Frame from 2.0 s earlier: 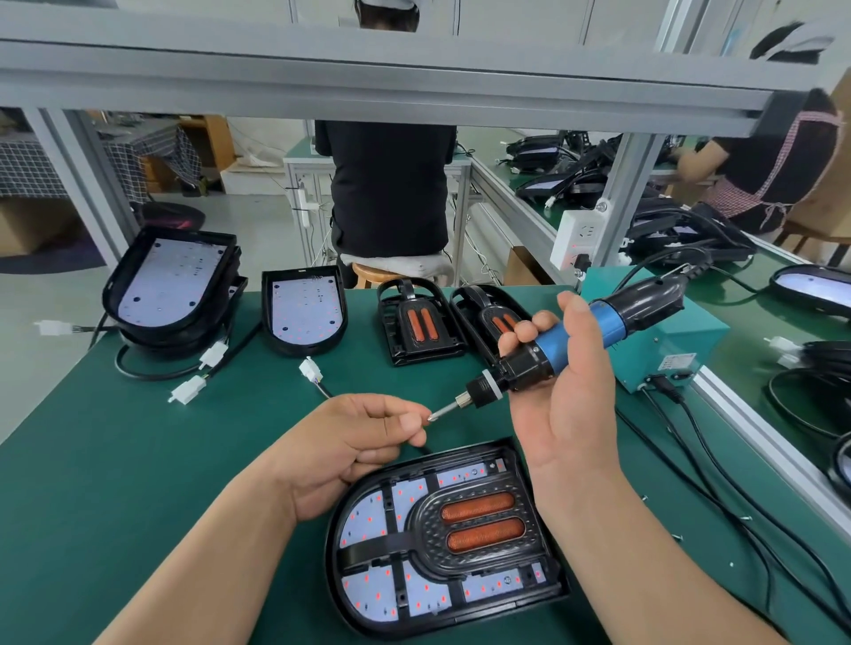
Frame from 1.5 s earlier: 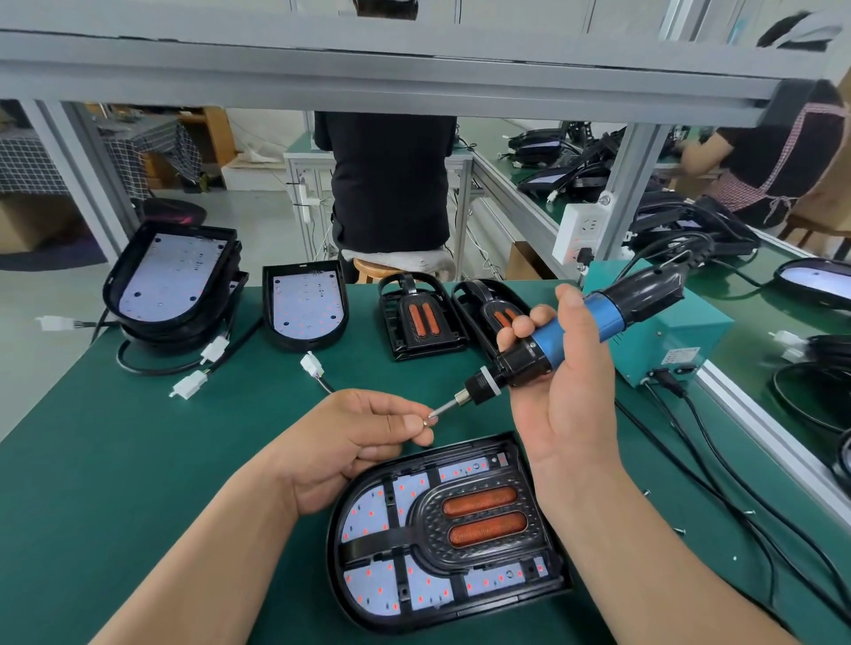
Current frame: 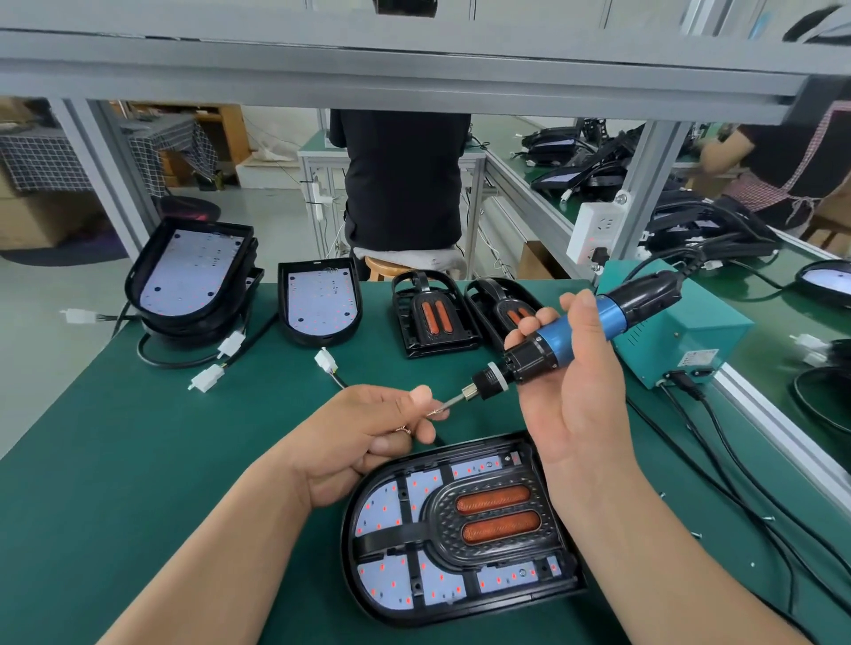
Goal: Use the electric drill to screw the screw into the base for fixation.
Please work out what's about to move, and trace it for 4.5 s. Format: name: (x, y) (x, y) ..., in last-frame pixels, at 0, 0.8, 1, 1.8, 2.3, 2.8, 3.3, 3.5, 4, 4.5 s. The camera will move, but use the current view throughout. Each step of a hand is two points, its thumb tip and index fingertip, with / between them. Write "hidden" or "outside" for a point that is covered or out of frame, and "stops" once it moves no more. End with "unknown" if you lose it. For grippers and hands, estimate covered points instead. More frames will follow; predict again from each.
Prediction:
blue and black electric screwdriver: (574, 334) (540, 326) (526, 328) (492, 345) (487, 341) (538, 331) (553, 341) (554, 339) (561, 334) (559, 329)
black lamp with LED board and orange strips: (460, 529) (459, 524) (458, 527) (456, 527) (457, 523) (458, 528) (461, 512) stops
small silver screw: (429, 414) (411, 474) (409, 483) (394, 493) (395, 495) hidden hidden hidden hidden hidden
left hand: (427, 398)/(442, 423) (412, 458)/(412, 463) (411, 459)/(408, 465) (419, 458)/(407, 471) (416, 460)/(403, 473) (417, 461)/(410, 471) (393, 403)/(404, 409) (398, 399)/(414, 411) (399, 410)/(413, 414) (408, 423)/(420, 416)
right hand: (575, 295)/(558, 306) (497, 312)/(497, 290) (479, 326)/(480, 297) (427, 363)/(424, 311) (410, 365)/(419, 330) (480, 350)/(472, 278) (537, 311)/(532, 279) (547, 304)/(539, 287) (553, 294)/(548, 297) (550, 287)/(546, 290)

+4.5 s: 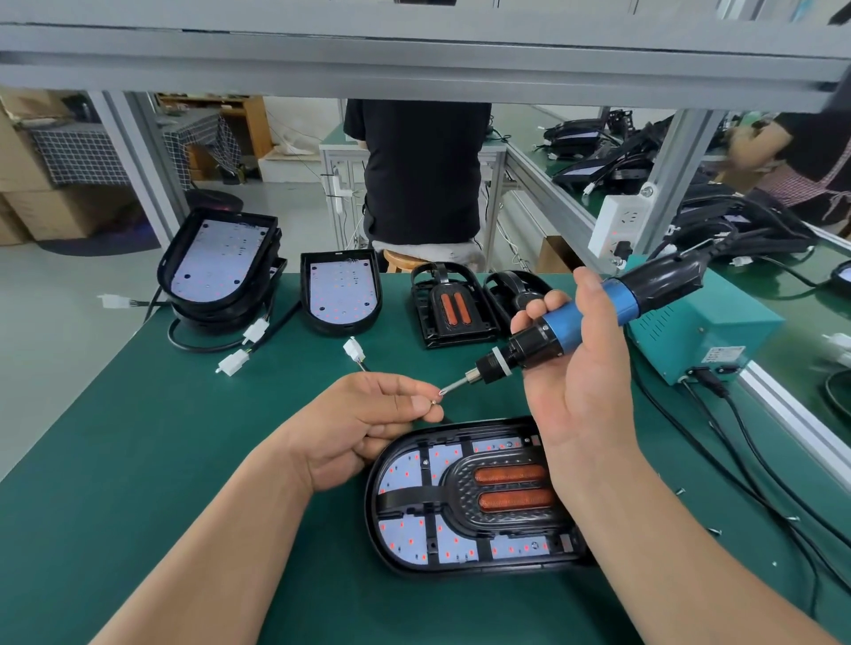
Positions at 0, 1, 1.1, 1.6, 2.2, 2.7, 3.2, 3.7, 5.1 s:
blue and black electric screwdriver: (580, 321) (569, 310) (569, 311) (568, 311) (562, 319) (578, 318) (588, 345) (559, 353) (533, 395)
small silver screw: (435, 400) (432, 400) (432, 397) (422, 380) (413, 370) (432, 376) (447, 471) (435, 542) hidden
left hand: (426, 410)/(439, 404) (424, 411)/(434, 404) (424, 407)/(432, 401) (412, 389)/(417, 383) (401, 359)/(421, 383) (432, 402)/(435, 418) (438, 432)/(428, 435) (437, 430)/(430, 436) (418, 442)/(418, 452)
right hand: (572, 278)/(567, 282) (570, 279)/(555, 285) (556, 288)/(554, 291) (535, 298)/(541, 304) (549, 293)/(547, 301) (572, 286)/(564, 294) (571, 311)/(559, 310) (514, 353)/(513, 327) (443, 442)/(445, 399)

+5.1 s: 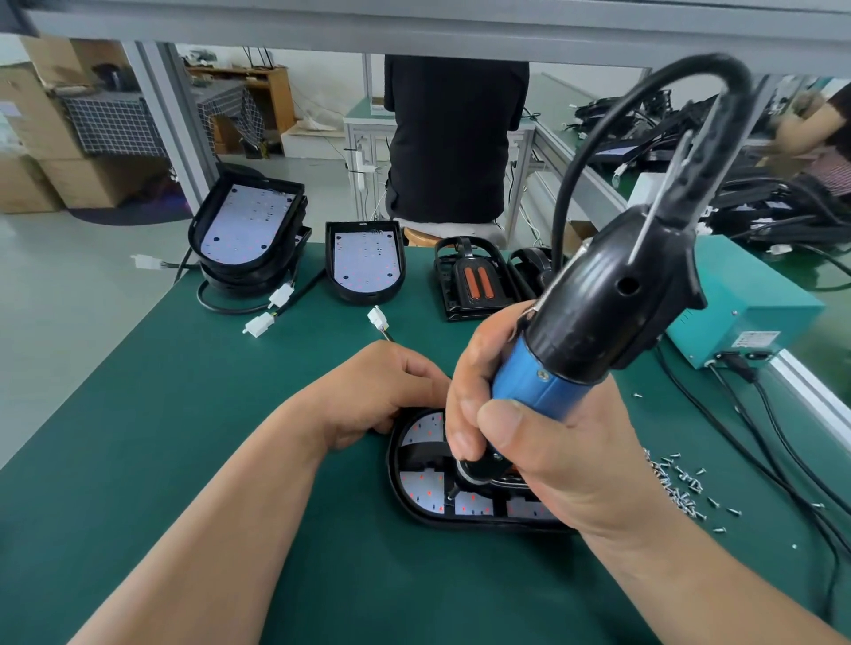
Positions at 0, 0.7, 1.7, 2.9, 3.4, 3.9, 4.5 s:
blue and black electric screwdriver: (565, 352) (608, 327) (635, 322) (628, 312) (624, 314) (631, 313) (616, 307)
small silver screw: hidden (447, 502) (460, 518) stops
small silver screw: hidden hidden (444, 362) (463, 379) stops
left hand: (440, 405)/(439, 415) (459, 384)/(437, 413) (438, 369)/(460, 368) (454, 387)/(477, 383) (453, 383)/(473, 376) stops
right hand: (470, 397)/(476, 352) (558, 336)/(547, 272) (649, 278)/(632, 284) (654, 281)/(628, 272) (633, 278)/(618, 284) (651, 282)/(629, 275) (621, 283)/(607, 288)

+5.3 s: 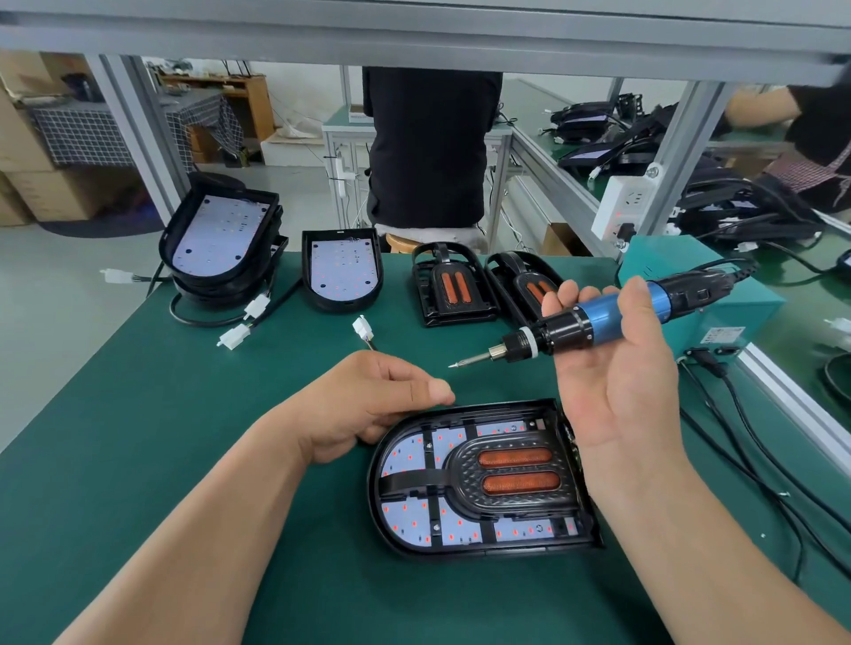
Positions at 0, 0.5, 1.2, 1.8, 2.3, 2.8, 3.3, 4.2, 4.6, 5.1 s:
blue and black electric screwdriver: (612, 317) (642, 314) (686, 286) (676, 293) (666, 295) (667, 295) (660, 298) (634, 302) (624, 303) (617, 305)
black lamp with LED board and orange strips: (480, 476) (464, 455) (454, 438) stops
small silver screw: (436, 527) (422, 501) hidden hidden hidden hidden hidden hidden hidden hidden
small silver screw: (453, 366) (486, 398) (529, 449) (533, 457) (532, 460) (533, 463) (532, 463) (538, 471) stops
left hand: (450, 393)/(447, 407) (432, 400)/(428, 402) (423, 389)/(415, 393) stops
right hand: (623, 280)/(602, 289) (645, 269)/(628, 280) (652, 272)/(633, 251) (635, 282)/(616, 258) (629, 284)/(605, 262) (629, 286)/(602, 264) (621, 285)/(599, 266) (566, 329)/(572, 309) (547, 329)/(532, 287) (546, 328)/(545, 296)

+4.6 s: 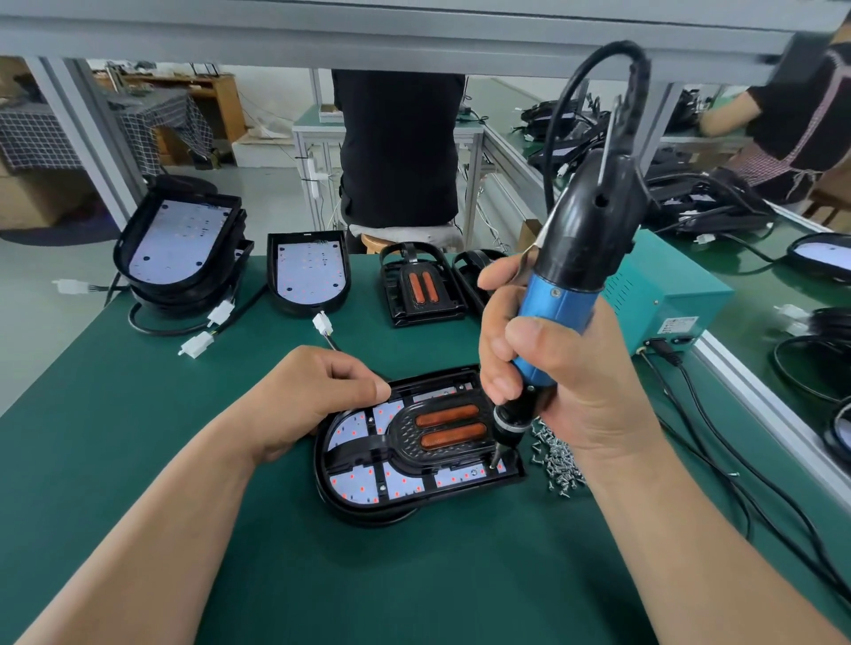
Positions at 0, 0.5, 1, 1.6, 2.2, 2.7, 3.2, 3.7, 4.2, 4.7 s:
blue and black electric screwdriver: (564, 299) (557, 301) (585, 290) (673, 282) (609, 345) (608, 350) (606, 363) (615, 355) stops
left hand: (389, 392)/(381, 400) (386, 392)/(381, 400) (386, 390)/(381, 399) (385, 394)/(381, 399) (384, 393)/(381, 399) (389, 386)/(379, 400) (349, 332)/(358, 361) (358, 368)/(358, 373) (364, 365)/(352, 385) (393, 354)/(362, 397)
right hand: (496, 327)/(479, 286) (494, 325)/(492, 294) (545, 277)/(500, 251) (660, 244)/(653, 254) (578, 359)/(620, 332) (585, 360)/(619, 347) (566, 317)/(579, 313) (475, 405)/(469, 380) (456, 380)/(443, 357) (447, 375)/(439, 359)

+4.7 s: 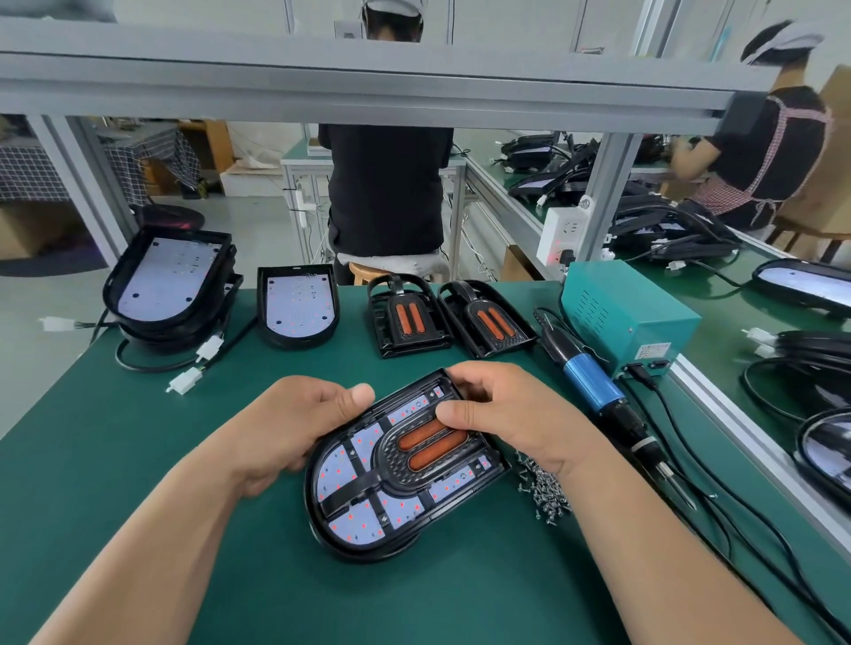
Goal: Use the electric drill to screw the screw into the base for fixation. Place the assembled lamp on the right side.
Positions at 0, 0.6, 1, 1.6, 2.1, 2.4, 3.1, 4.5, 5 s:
black lamp with LED board and orange strips: (404, 459) (398, 446) (376, 367) (394, 346) (403, 348) (429, 334) (675, 268) outside outside
left hand: (381, 388)/(352, 431) (375, 407)/(361, 428) (339, 348)/(349, 369) (331, 329)/(356, 366) (347, 345)/(360, 378) (355, 363)/(374, 376) (327, 375)/(331, 368) (343, 359)/(335, 375) (351, 361)/(343, 379)
right hand: (434, 407)/(426, 391) (483, 331)/(447, 350) (463, 334)/(417, 383) (418, 382)/(376, 391) (425, 373)/(399, 372) (448, 356)/(421, 356) (648, 302)/(631, 297) outside outside

